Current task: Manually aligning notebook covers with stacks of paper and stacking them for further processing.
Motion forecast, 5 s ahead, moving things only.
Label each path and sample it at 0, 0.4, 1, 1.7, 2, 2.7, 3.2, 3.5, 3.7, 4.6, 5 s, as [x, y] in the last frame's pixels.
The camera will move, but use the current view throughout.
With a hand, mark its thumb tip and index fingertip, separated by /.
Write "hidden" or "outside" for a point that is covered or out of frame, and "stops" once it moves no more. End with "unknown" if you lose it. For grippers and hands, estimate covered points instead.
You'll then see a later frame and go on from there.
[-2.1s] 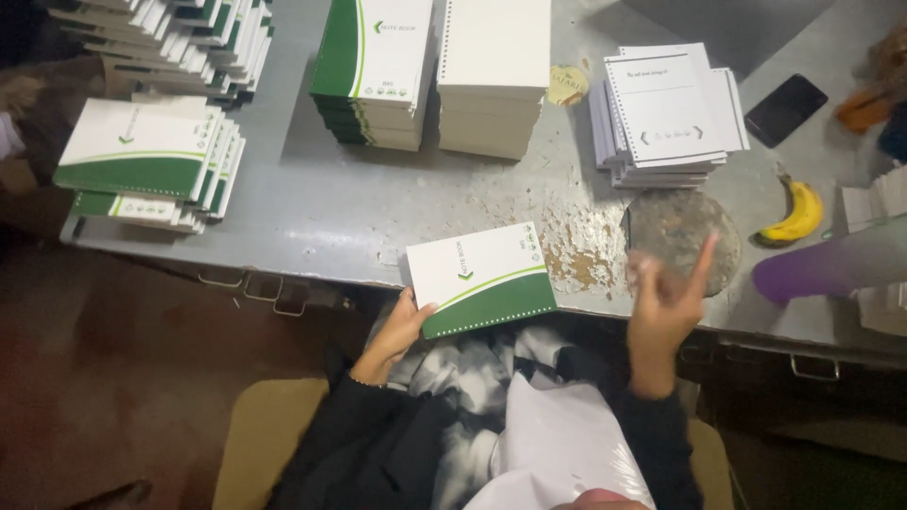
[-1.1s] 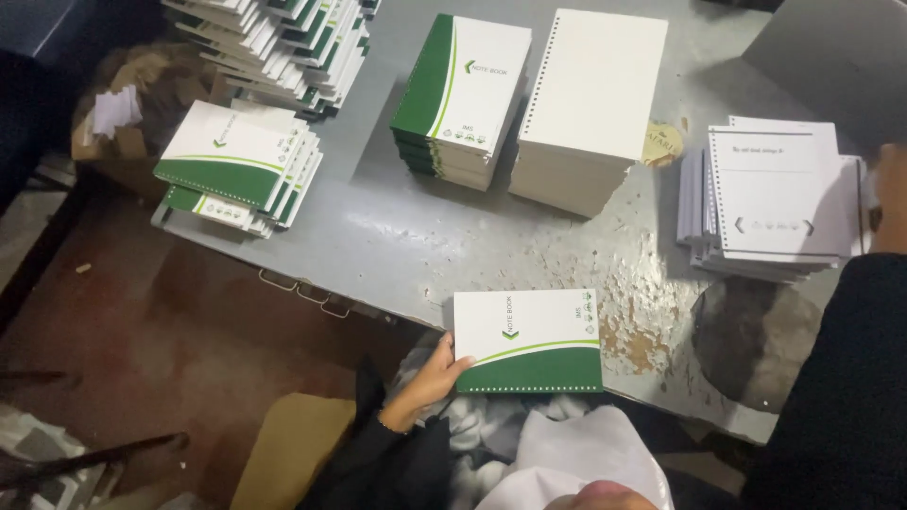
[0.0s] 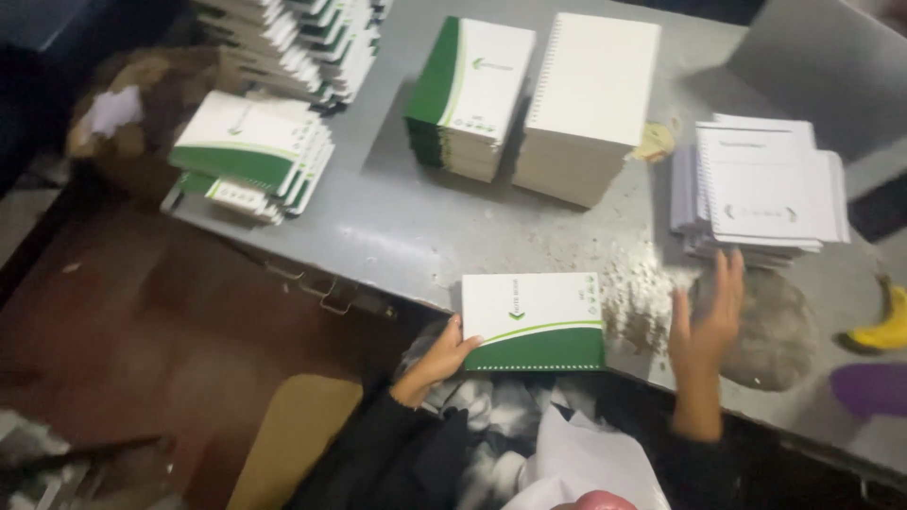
green and white notebook: [533, 322] [534, 319] [528, 319] [532, 318] [533, 319] [415, 265] [280, 211] [381, 284] [412, 318] [264, 217] [205, 144]
left hand: [482, 335]/[474, 313] [480, 334]/[474, 312] [479, 331]/[469, 308] [482, 331]/[476, 313] [483, 332]/[475, 310] [366, 310]/[363, 287] [258, 265]/[250, 251] [315, 313]/[319, 287] [331, 330]/[341, 298] [140, 221]/[210, 203] [162, 194]/[179, 196]
right hand: [688, 285]/[725, 258] [668, 338]/[701, 316] [843, 389]/[874, 354] [789, 381]/[810, 295] [647, 341]/[662, 324] [577, 312]/[577, 296] [574, 312]/[568, 298] [522, 268]/[477, 272] [490, 222]/[454, 257] [311, 205]/[313, 200] [253, 149]/[272, 147]

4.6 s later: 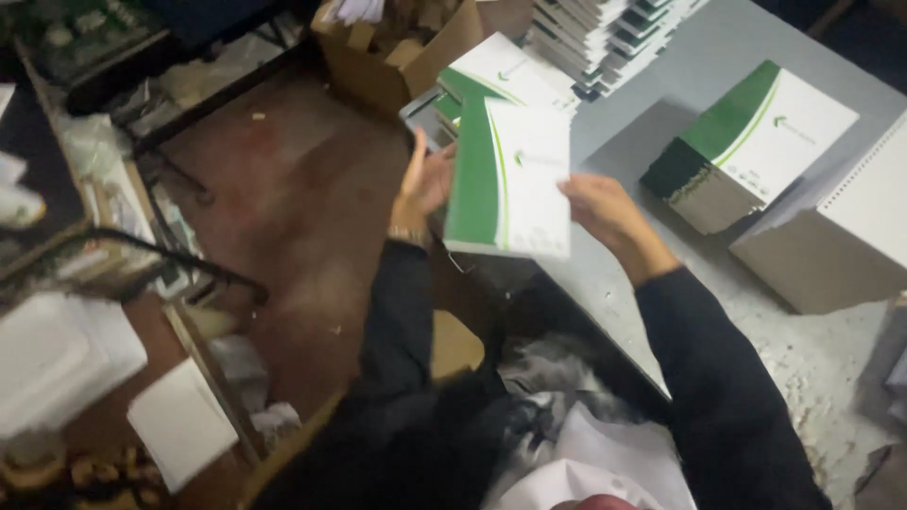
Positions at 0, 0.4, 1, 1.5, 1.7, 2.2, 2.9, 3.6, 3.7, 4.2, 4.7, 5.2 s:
green and white notebook: [510, 177] [487, 86] [484, 93] [495, 103] [508, 106] stops
green and white front cover: [769, 132] [769, 132] [769, 132] [755, 149] [757, 154] [667, 202] [568, 255] [587, 262] stops
plain white back cover: [876, 205] [876, 205] [876, 205] [876, 205] [876, 205] [876, 205] outside [775, 447] stops
left hand: [416, 131]/[472, 142] [440, 116]/[439, 121] [451, 134]/[436, 135] [445, 136]/[432, 142] [427, 138]/[412, 139] [651, 342]/[645, 318] [548, 277]/[507, 248] [678, 399]/[691, 368] stops
right hand: [559, 188]/[554, 182] [515, 109]/[524, 112] [519, 110]/[520, 121] [699, 196]/[722, 170] [723, 194]/[720, 180] [709, 330]/[704, 321] outside outside outside outside outside outside

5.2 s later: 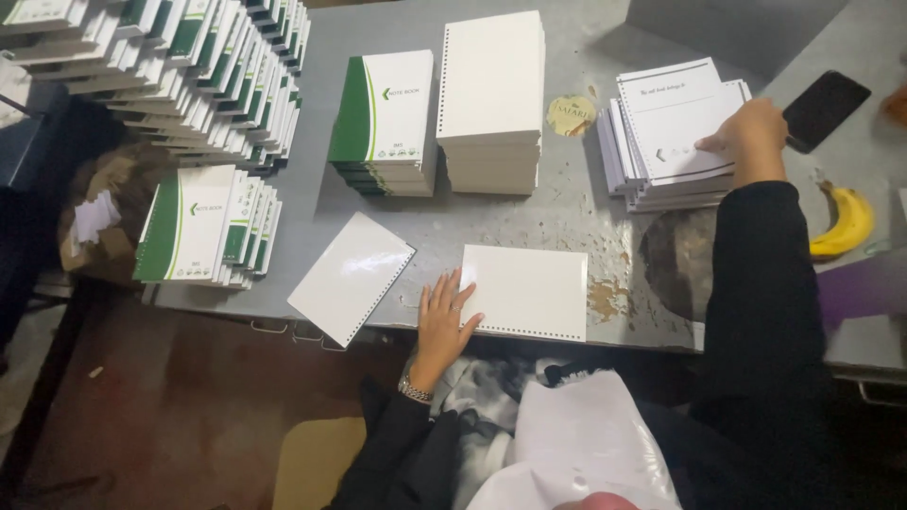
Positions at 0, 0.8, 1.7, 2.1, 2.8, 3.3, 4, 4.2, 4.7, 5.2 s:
bundle of punched printed pages: [677, 122] [672, 94] [485, 337] [517, 287] [526, 271] [526, 276] [530, 280] [531, 281] [530, 277] [530, 268]
left hand: [482, 313]/[474, 283] [479, 313]/[472, 287] [429, 343]/[425, 326] [473, 293]/[457, 271] [473, 278]/[461, 257] [471, 285]/[463, 264] [457, 289]/[460, 273] [454, 290]/[457, 270] [454, 295]/[446, 266] [456, 285]/[448, 268]
right hand: [695, 147]/[763, 115] [702, 127]/[740, 104] [550, 301]/[541, 297] [569, 300]/[580, 282] [577, 286]/[582, 266] [581, 293]/[580, 275] [583, 291]/[581, 278] [584, 292]/[581, 277] [583, 293]/[579, 279] [581, 294]/[585, 273]

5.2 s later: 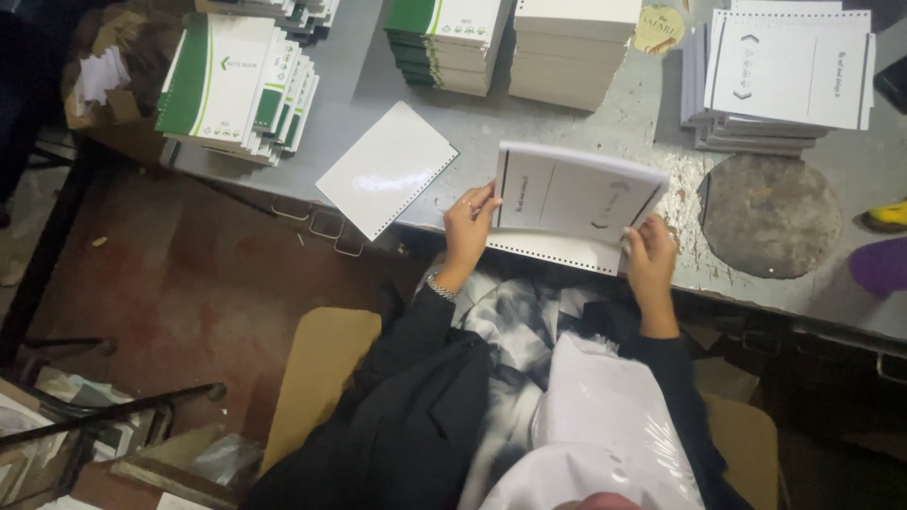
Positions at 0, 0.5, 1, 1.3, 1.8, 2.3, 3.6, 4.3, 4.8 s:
bundle of punched printed pages: [577, 194] [562, 210] stops
left hand: [500, 197]/[495, 178] [497, 208]/[493, 197] [495, 206]/[491, 199] [492, 210]/[491, 201] [489, 214]/[491, 202] [499, 254]/[489, 221] stops
right hand: [626, 228]/[636, 207] [612, 238]/[627, 220] [613, 240]/[626, 227] [621, 227]/[626, 226] [622, 231]/[628, 226] [602, 276]/[624, 248] [605, 270]/[622, 246] stops

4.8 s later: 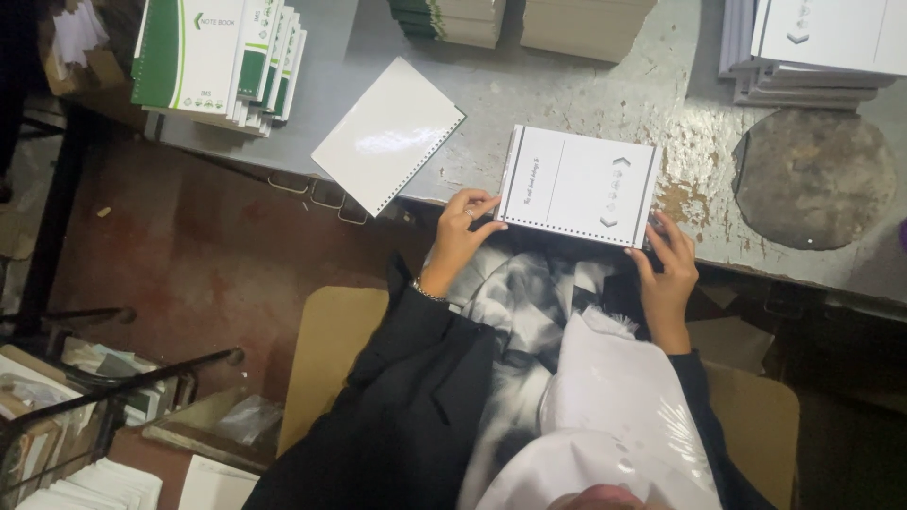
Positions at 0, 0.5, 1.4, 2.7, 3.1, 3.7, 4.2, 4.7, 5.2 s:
green and white front cover: [387, 136] [387, 136] [387, 136] [586, 169] [586, 170] [583, 175] stops
left hand: [507, 226]/[503, 198] [506, 224]/[502, 199] [477, 218]/[446, 169] [491, 189]/[486, 173] [507, 190]/[499, 173] [506, 196]/[501, 179] stops
right hand: [629, 247]/[645, 224] [627, 247]/[646, 223] [627, 249]/[657, 217] [645, 232]/[667, 203] [640, 207]/[668, 184] [635, 210]/[660, 186] [634, 209]/[658, 186] [635, 211]/[659, 187] [646, 210]/[662, 188]

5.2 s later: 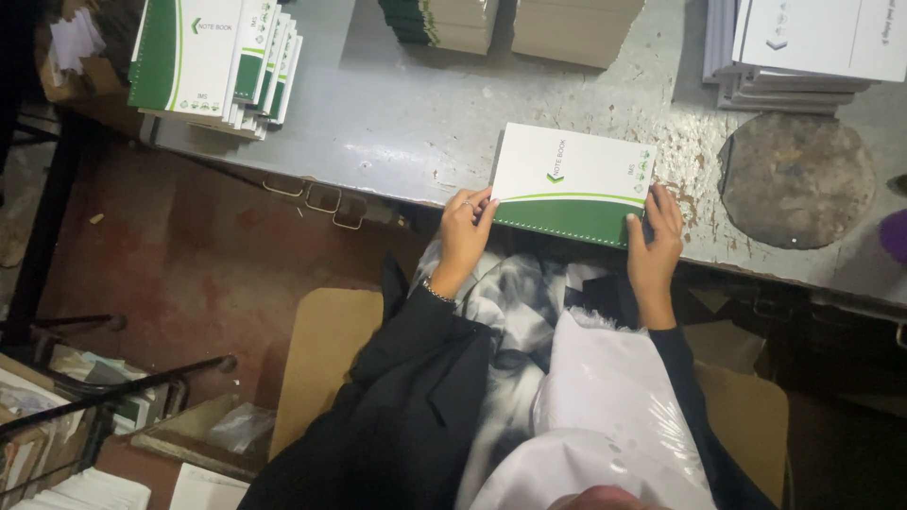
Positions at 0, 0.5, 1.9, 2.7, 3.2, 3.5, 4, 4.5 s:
green and white front cover: [572, 184] [573, 184] [553, 203] [490, 193] [186, 33] [179, 27] [194, 41] [75, 2]
left hand: [498, 202]/[492, 190] [497, 202]/[490, 188] [493, 231]/[497, 244] [409, 219]/[407, 213] [104, 59]/[104, 60] [109, 53]/[113, 57] [105, 60]/[116, 68] [226, 83]/[191, 59]
right hand: [632, 216]/[647, 194] [635, 217]/[653, 192] [633, 252]/[624, 253] [552, 224]/[558, 218] [264, 68]/[280, 70] [247, 58]/[264, 65] [267, 45]/[270, 39] [408, 6]/outside

